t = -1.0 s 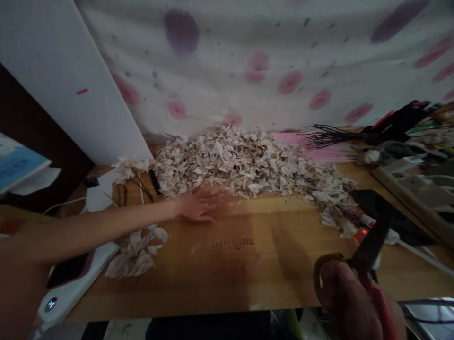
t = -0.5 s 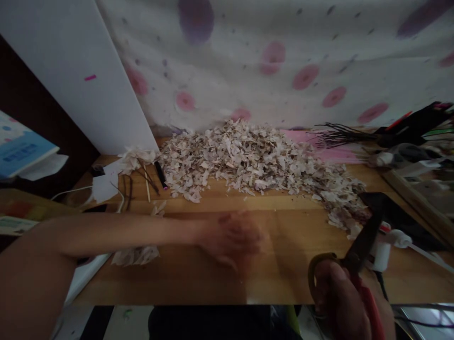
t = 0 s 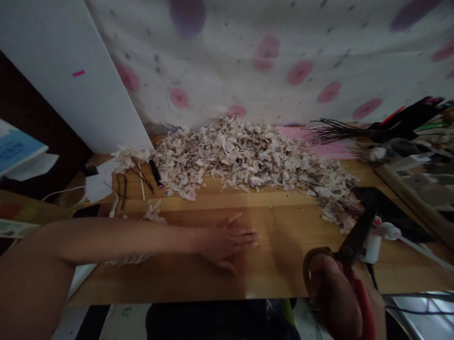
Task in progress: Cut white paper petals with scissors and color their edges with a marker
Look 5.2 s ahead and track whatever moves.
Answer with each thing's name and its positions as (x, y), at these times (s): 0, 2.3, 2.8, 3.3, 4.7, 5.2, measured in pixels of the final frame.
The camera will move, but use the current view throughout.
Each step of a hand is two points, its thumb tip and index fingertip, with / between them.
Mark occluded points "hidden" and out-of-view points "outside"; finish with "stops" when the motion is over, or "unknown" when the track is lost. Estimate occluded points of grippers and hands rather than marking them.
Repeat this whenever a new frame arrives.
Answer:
scissors with red and yellow handles: (343, 258) hidden hidden (295, 221) stops
white paper piece with pink marks: (98, 186) (98, 186) (156, 149) (215, 216) (221, 223) (221, 223)

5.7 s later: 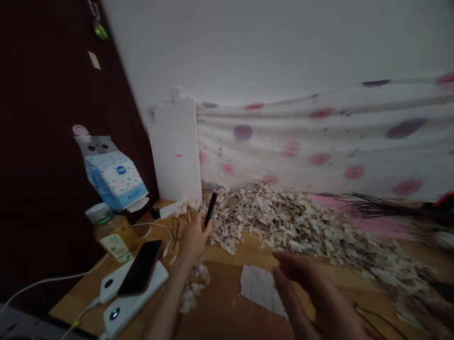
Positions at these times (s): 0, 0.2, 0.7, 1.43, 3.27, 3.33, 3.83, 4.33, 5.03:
white paper piece with pink marks: (262, 288) (262, 288) (262, 288) (262, 288) (262, 288) (262, 288) (262, 288) (265, 288) (279, 271)
black marker with pink tip: (210, 210) (242, 249) (284, 278) (277, 253) hidden hidden hidden hidden (343, 285)
small black marker cap: hidden hidden (253, 285) (246, 257) (247, 248) (249, 249) (252, 246) stops
left hand: (209, 221)/(207, 220) (232, 254)/(235, 249) (256, 285)/(268, 276) (257, 261)/(259, 251) (246, 250)/(244, 250) (248, 250)/(245, 250) (243, 248)/(243, 248) (265, 316)/(262, 294) (260, 276)/(269, 274)
right hand: (270, 283)/(267, 259) (244, 267)/(253, 236) (281, 276)/(289, 234) (277, 263)/(286, 227) unknown

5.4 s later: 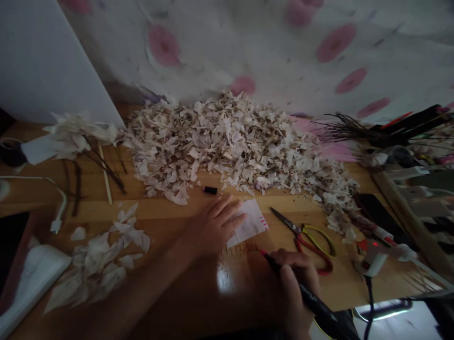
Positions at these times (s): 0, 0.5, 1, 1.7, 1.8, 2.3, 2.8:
white paper piece with pink marks: (246, 222) (245, 219) (238, 237) (238, 239) (238, 238) (189, 268) (185, 261)
black marker with pink tip: hidden (269, 240) (262, 262) outside outside (227, 257) (197, 278)
left hand: (233, 227)/(245, 215) (246, 243)/(247, 231) (216, 248)/(228, 244) (234, 235)/(241, 223) (234, 234)/(237, 216) (188, 245)/(182, 241) (179, 247)/(181, 238)
right hand: (284, 261)/(279, 268) (270, 239)/(276, 227) (252, 251)/(249, 240) (287, 255)/(294, 250) (276, 250)/(286, 243) (235, 239)/(213, 229) (307, 244)/(307, 238)

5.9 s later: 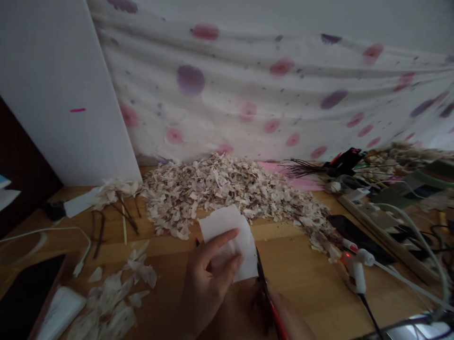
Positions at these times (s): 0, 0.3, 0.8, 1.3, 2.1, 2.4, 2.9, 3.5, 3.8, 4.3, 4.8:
scissors with red and yellow handles: (263, 282) (265, 283) (264, 286) (263, 279) (260, 268) (262, 275) (258, 273) (258, 272) (260, 272) (264, 272) (268, 275)
white paper piece with pink marks: (229, 243) (233, 245) (236, 249) (235, 246) (239, 247) (236, 250) (233, 253) (235, 255) (234, 254) (242, 261) (231, 249)
left hand: (236, 253)/(235, 233) (241, 256)/(241, 235) (242, 259)/(244, 238) (244, 255)/(243, 236) (242, 251)/(242, 236) (238, 246)/(236, 234) (238, 245)/(239, 245) (240, 248)/(243, 247) (239, 247)/(243, 246) (246, 256)/(251, 255) (237, 245)/(236, 241)
right hand: (254, 322)/(242, 302) (253, 326)/(249, 306) outside/(239, 282) (246, 301)/(250, 300) (264, 298)/(250, 289) (243, 294)/(253, 298) (264, 322)/(254, 296) (253, 290)/(260, 298) (250, 292)/(270, 299) (252, 299)/(262, 299) (263, 301)/(252, 278)

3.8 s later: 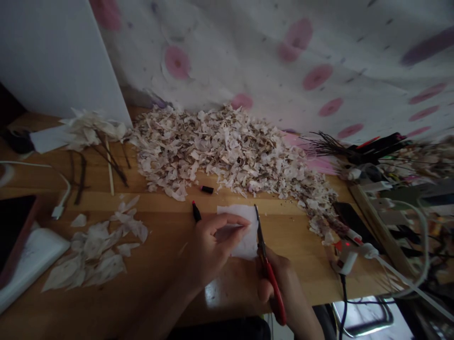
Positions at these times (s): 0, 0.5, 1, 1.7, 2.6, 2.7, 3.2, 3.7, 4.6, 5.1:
scissors with red and yellow handles: (262, 251) (267, 254) (270, 257) (261, 261) (268, 261) (269, 261) (272, 269) (270, 265) (268, 259) (268, 260)
white paper piece with pink marks: (238, 231) (245, 240) (235, 225) (238, 230) (231, 221) (231, 221) (230, 219) (231, 221) (227, 213) (231, 218)
left hand: (246, 225)/(250, 225) (252, 235)/(258, 237) (243, 222)/(242, 217) (245, 231)/(251, 230) (241, 224)/(238, 214) (243, 224)/(234, 209) (242, 226)/(227, 193) (239, 229)/(233, 200) (238, 225)/(230, 197) (243, 224)/(235, 202)
right hand: (246, 265)/(263, 273) (250, 277)/(255, 271) (261, 281)/(248, 250) (245, 274)/(247, 264) unknown

